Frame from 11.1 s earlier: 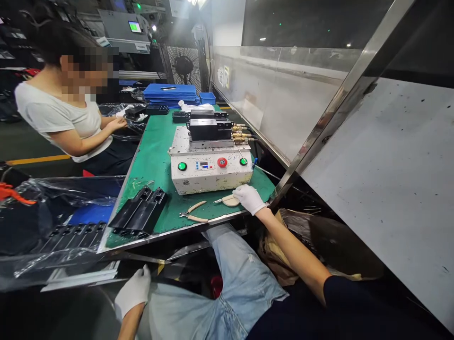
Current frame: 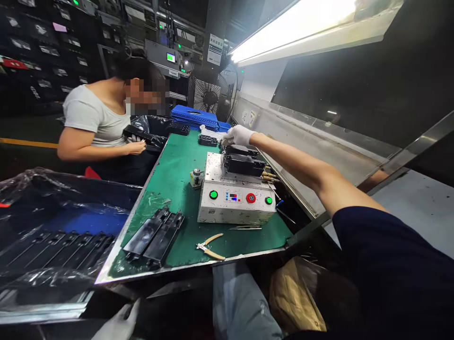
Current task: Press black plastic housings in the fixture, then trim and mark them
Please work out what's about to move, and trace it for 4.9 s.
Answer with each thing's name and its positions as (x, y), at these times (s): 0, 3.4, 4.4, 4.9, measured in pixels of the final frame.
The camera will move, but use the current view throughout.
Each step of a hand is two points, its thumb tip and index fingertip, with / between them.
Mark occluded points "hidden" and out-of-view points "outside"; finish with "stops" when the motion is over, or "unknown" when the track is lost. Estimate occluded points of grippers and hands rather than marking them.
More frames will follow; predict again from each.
right hand: (228, 143)/(224, 141) (268, 140)/(267, 139) unknown

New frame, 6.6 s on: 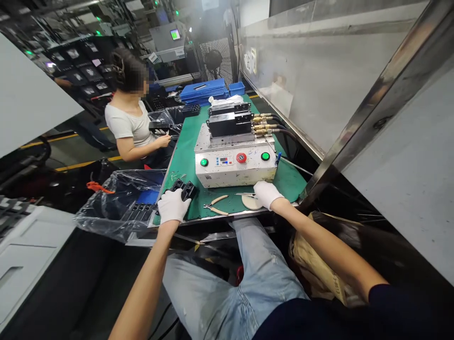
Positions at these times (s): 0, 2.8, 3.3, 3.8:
slim metal trimming knife: (245, 195) (215, 266) (216, 247) (199, 254)
black plastic housing: (184, 195) (182, 266) (207, 279) (206, 283)
left hand: (190, 199)/(181, 194) (160, 265)/(179, 249) (188, 266)/(210, 261) (186, 274)/(194, 257)
right hand: (258, 194)/(258, 191) (217, 262)/(226, 265) (217, 244)/(224, 248) (203, 255)/(214, 273)

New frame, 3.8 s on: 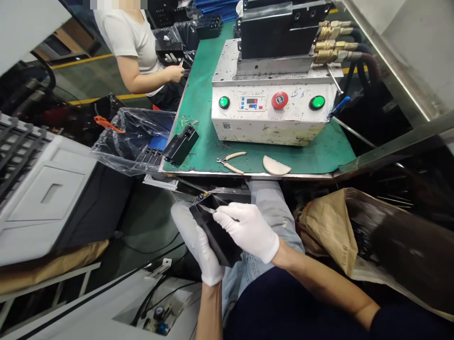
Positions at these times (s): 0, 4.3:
slim metal trimming knife: (211, 211) (243, 217)
black plastic housing: (215, 231) (194, 92)
left hand: (196, 223)/(204, 208) (200, 102)/(187, 88)
right hand: (216, 213)/(227, 230) (245, 212)/(247, 229)

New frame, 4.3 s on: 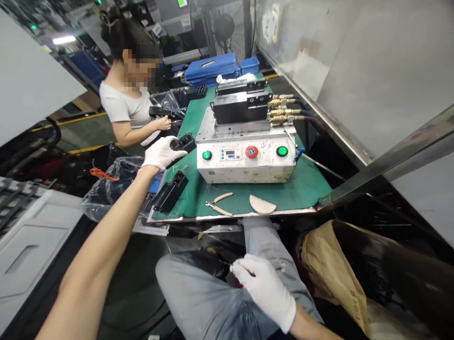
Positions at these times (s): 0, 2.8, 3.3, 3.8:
slim metal trimming knife: (233, 270) (207, 268) (212, 261) (211, 217)
black plastic housing: (181, 147) (177, 160) stops
black plastic housing: (171, 192) hidden (192, 269) (205, 287)
right hand: (234, 263)/(239, 285) (208, 268)/(214, 269) (213, 260)/(217, 259) (209, 223)/(217, 230)

